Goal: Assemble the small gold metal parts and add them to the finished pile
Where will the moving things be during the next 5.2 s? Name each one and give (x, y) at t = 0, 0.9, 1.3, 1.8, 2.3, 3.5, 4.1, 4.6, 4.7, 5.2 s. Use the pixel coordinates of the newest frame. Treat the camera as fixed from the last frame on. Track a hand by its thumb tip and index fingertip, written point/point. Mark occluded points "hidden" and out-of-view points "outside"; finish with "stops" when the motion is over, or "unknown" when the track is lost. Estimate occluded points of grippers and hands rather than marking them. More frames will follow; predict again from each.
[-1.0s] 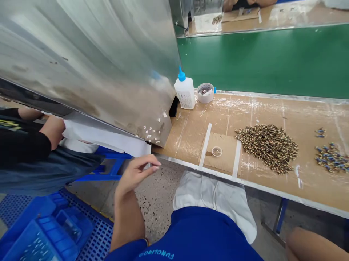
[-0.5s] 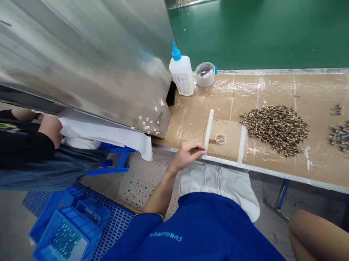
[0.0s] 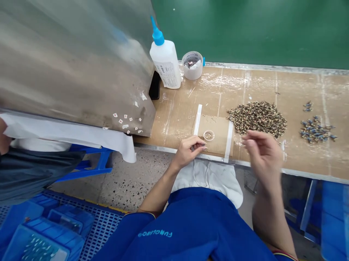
thin applicator stick: (209, 136) (211, 135) (220, 136) (214, 146) (214, 145) (215, 134) (210, 135) stops
right hand: (239, 141)/(239, 134) (212, 133)/(208, 136) (228, 134)/(225, 136) (221, 142)/(218, 142) (216, 143)/(214, 143) (220, 133)/(218, 133) (215, 136)/(214, 130) (276, 144)/(272, 142) (279, 149)/(274, 146) (268, 152)/(263, 149)

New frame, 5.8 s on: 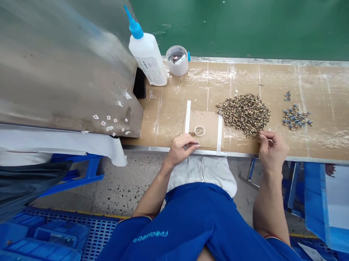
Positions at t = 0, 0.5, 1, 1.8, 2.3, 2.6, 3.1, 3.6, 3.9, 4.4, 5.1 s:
small gold metal part: (259, 136) (221, 136) (205, 143) (207, 142) (206, 141) stops
right hand: (259, 134)/(257, 137) (224, 138)/(220, 138) (207, 143)/(202, 142) (208, 141)/(206, 142) (207, 141)/(206, 143) stops

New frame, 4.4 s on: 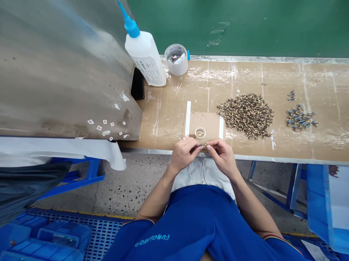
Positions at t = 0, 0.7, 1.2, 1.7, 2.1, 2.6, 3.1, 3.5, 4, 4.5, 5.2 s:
right hand: (207, 146)/(205, 147) (207, 146)/(205, 147) (206, 146)/(205, 147) (207, 144)/(204, 142) (208, 145)/(205, 143) (207, 146)/(206, 145) (204, 145)/(202, 145) (204, 146)/(202, 148) (203, 151)/(203, 154) (202, 150)/(203, 154) (205, 146)/(204, 147)

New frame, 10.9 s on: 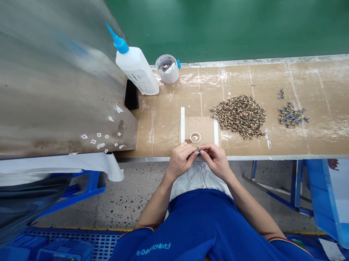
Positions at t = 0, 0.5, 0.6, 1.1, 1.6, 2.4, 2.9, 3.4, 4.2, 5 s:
left hand: (199, 152)/(198, 155) (199, 152)/(198, 155) (199, 152)/(198, 155) (199, 151)/(198, 155) (199, 151)/(198, 154) (199, 152)/(197, 156) (200, 153)/(194, 160) (198, 153)/(195, 158) (196, 154)/(192, 162) (197, 151)/(193, 159)
right hand: (200, 151)/(197, 151) (200, 151)/(197, 151) (200, 151)/(197, 151) (200, 151)/(197, 151) (200, 151)/(197, 151) (200, 151)/(197, 151) (200, 153)/(199, 156) (200, 152)/(199, 154) (199, 154)/(202, 160) (198, 152)/(199, 156)

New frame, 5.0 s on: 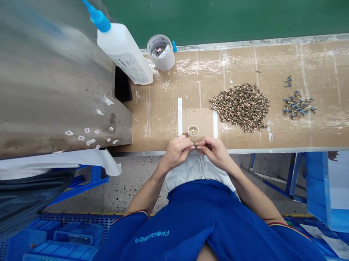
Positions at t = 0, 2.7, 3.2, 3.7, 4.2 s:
small blue cylindrical part: hidden hidden (43, 181) (174, 129) (176, 135)

